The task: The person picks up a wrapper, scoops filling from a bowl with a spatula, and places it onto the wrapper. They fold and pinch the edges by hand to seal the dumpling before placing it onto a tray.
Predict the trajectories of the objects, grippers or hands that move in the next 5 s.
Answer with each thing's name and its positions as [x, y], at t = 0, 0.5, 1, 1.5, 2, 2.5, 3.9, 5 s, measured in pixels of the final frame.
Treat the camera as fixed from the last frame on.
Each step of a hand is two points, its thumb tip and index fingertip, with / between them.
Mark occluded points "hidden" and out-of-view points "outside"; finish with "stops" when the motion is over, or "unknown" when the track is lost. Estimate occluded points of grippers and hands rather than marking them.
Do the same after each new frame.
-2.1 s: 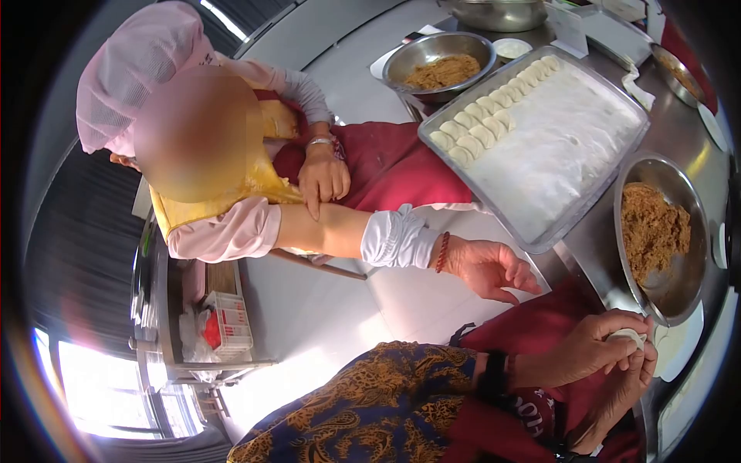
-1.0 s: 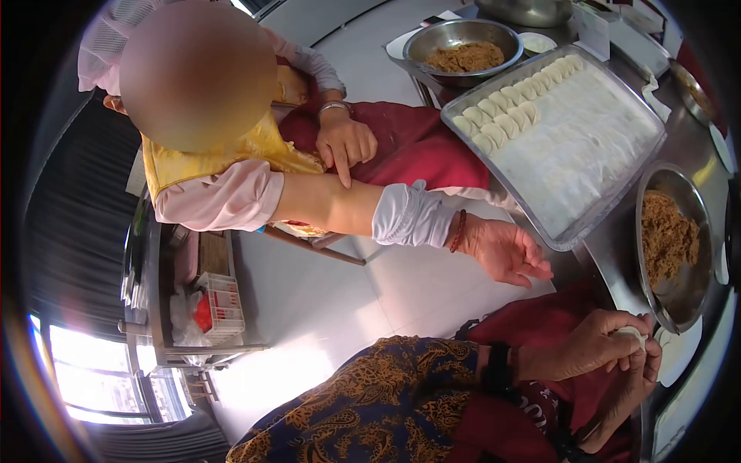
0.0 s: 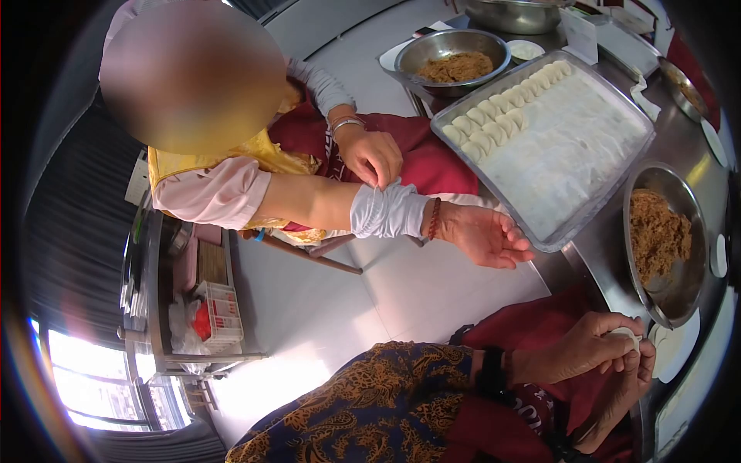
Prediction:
filled white dumpling: [624, 337] [621, 353] [628, 362] [617, 364] [610, 363] [601, 355] [600, 347] [608, 365]
left hand: [629, 342]/[640, 332] [622, 359]/[634, 351] [631, 371]/[649, 346] [636, 340]/[632, 357] [639, 327]/[627, 361] [624, 309]/[619, 347] [604, 316]/[616, 334] [623, 342]/[626, 356]
right hand: [634, 350]/[635, 347] [632, 367]/[639, 362] [637, 375]/[643, 364] [623, 372]/[631, 364] [617, 371]/[625, 361] [606, 366]/[615, 358] [607, 354]/[611, 346] [610, 368]/[624, 357]

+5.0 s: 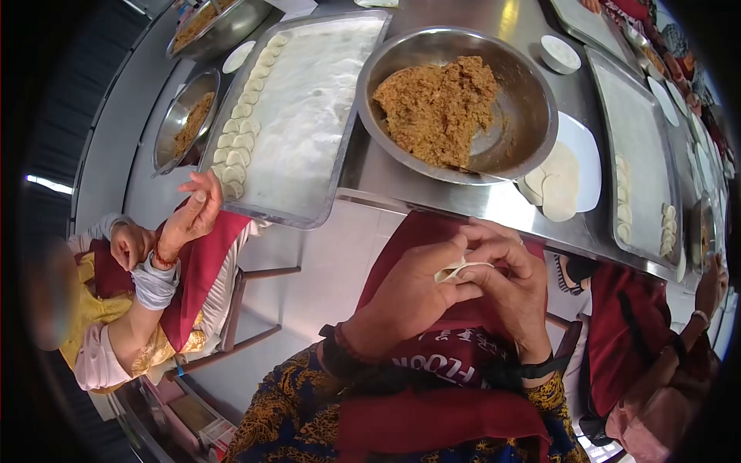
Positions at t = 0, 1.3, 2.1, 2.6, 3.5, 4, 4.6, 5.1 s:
filled white dumpling: [460, 272] [470, 251] [466, 249] [477, 247] hidden hidden [470, 252] [463, 256]
left hand: [458, 240]/[481, 245] [456, 229]/[484, 233] [447, 221]/[483, 230] [460, 229]/[488, 237] [440, 212]/[489, 225] [438, 209]/[489, 228] [433, 213]/[486, 229] [445, 222]/[483, 224]
right hand: [466, 272]/[470, 254] [463, 257]/[466, 245] [469, 252]/[472, 244] [466, 253]/[472, 239] [461, 262]/[456, 245] [462, 267]/[457, 250] [470, 256]/[465, 243] [471, 260]/[469, 244]

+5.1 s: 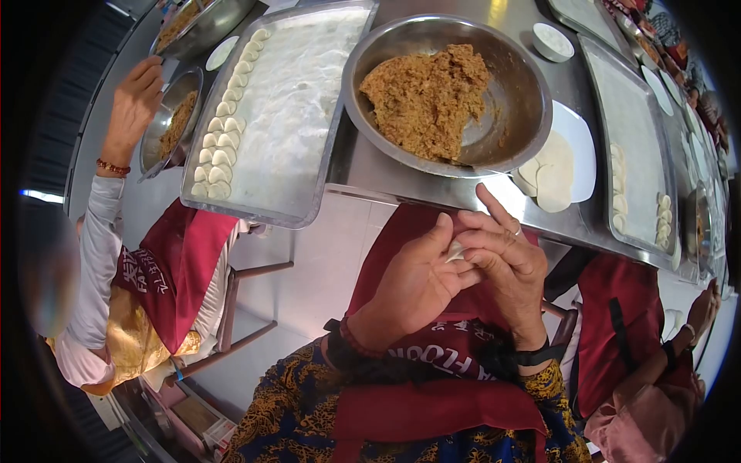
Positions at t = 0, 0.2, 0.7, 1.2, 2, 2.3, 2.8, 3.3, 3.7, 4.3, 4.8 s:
filled white dumpling: [457, 251] [461, 252] [480, 248] [486, 249] [483, 249] [489, 246] [480, 246] [472, 246] [487, 245] [681, 162] [631, 134]
left hand: [437, 216]/[477, 217] [441, 221]/[476, 219] [452, 228]/[482, 225] [455, 229]/[485, 223] [451, 225]/[486, 217] [453, 223]/[487, 214] [446, 214]/[486, 210] [437, 209]/[484, 216] [458, 208]/[500, 221] [450, 218]/[478, 237] [459, 205]/[486, 223]
right hand: [465, 256]/[462, 239] [465, 258]/[462, 237] [475, 258]/[473, 226] [484, 260]/[489, 215] [482, 266]/[488, 233] [486, 252]/[490, 235] [475, 254]/[478, 241] [479, 257]/[477, 234] [497, 250]/[488, 245] [679, 158]/[673, 150] [627, 129]/[623, 126]

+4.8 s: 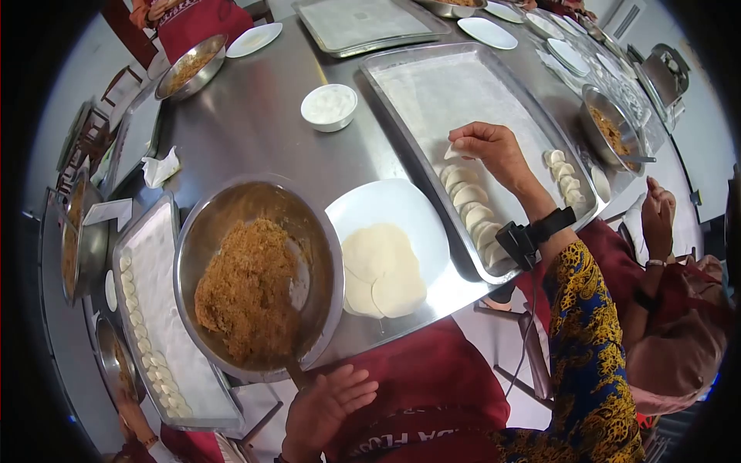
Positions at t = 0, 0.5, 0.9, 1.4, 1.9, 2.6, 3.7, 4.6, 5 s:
filled white dumpling: [461, 152] [445, 156] [441, 153] [445, 157] stops
round dumpling wrapper: [398, 291] [398, 291] [398, 291] [398, 291] [399, 291] [384, 341] [338, 401] [287, 399] [281, 396]
flat metal spatula: [296, 374] [296, 374] [296, 374] [296, 374] [296, 374] [296, 374] [296, 374] [263, 346] [259, 334]
left hand: [317, 376]/[352, 369] [316, 365]/[348, 356] [319, 369]/[352, 361] [321, 377]/[353, 364] [339, 379]/[369, 369] [362, 364]/[389, 351] [335, 408]/[337, 380] [261, 405]/[275, 387] [254, 400]/[266, 381]
right hand: [457, 142]/[451, 141] [442, 153]/[436, 152] [443, 151]/[434, 149] [447, 194]/[436, 182] [413, 311]/[426, 289] [406, 355]/[405, 351] [341, 404]/[334, 402] [272, 361]/[270, 350] [255, 344]/[255, 337]

